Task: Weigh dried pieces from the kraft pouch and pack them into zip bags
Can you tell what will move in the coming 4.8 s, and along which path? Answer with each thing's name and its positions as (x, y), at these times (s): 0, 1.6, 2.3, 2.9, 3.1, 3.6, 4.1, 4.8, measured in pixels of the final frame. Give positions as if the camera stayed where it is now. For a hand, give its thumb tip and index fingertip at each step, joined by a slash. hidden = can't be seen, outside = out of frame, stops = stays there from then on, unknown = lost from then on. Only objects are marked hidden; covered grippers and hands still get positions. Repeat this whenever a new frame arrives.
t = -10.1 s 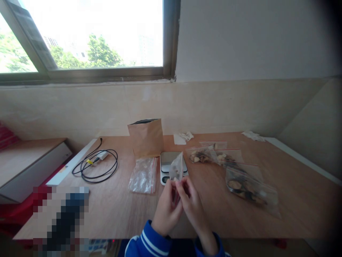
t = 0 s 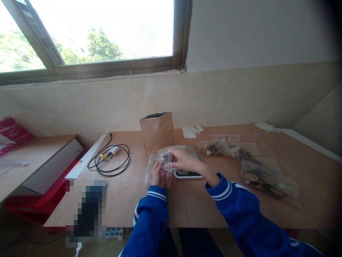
clear zip bag with red seal: (167, 160) hidden (162, 158) (173, 164) (173, 165) (178, 165) (165, 166) (158, 169)
handful of dark dried pieces: (166, 159) (158, 112) (158, 119) hidden hidden hidden hidden hidden
right hand: (166, 167)/(165, 160) (159, 114)/(153, 110) (155, 121)/(153, 119) (179, 147)/(183, 144) (184, 146)/(187, 141) (184, 169)/(181, 165) (184, 175)/(181, 165) (216, 154)/(213, 152)

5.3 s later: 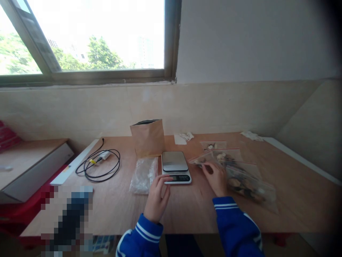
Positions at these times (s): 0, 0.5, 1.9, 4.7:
clear zip bag with red seal: (205, 163) (186, 191) (174, 187) (155, 176)
left hand: (169, 186)/(174, 180) (181, 193)/(176, 186) (177, 185)/(181, 190) (150, 169)/(154, 166)
right hand: (204, 167)/(203, 166) (202, 178)/(199, 174) (176, 191)/(176, 198) (152, 168)/(146, 167)

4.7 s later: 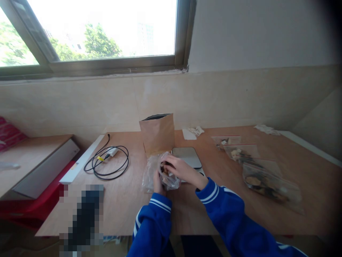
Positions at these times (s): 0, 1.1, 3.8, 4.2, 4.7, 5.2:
handful of brown dried pieces: (165, 168) (160, 117) hidden hidden hidden hidden
right hand: (165, 166)/(158, 164) (159, 117)/(156, 116) (155, 156)/(155, 164) (162, 176)/(165, 175) (170, 187)/(165, 177) (165, 178)/(159, 171)

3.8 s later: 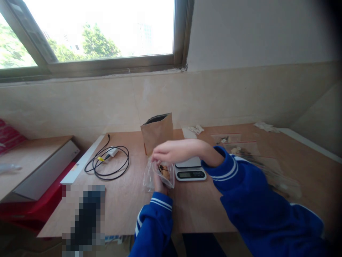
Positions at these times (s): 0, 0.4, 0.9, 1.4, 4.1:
handful of brown dried pieces: (165, 172) (165, 170) (166, 173) (163, 166) (161, 118)
right hand: (155, 156)/(156, 163) (163, 175)/(166, 174) (171, 186)/(166, 177) (165, 177)/(160, 170) (158, 120)/(156, 117)

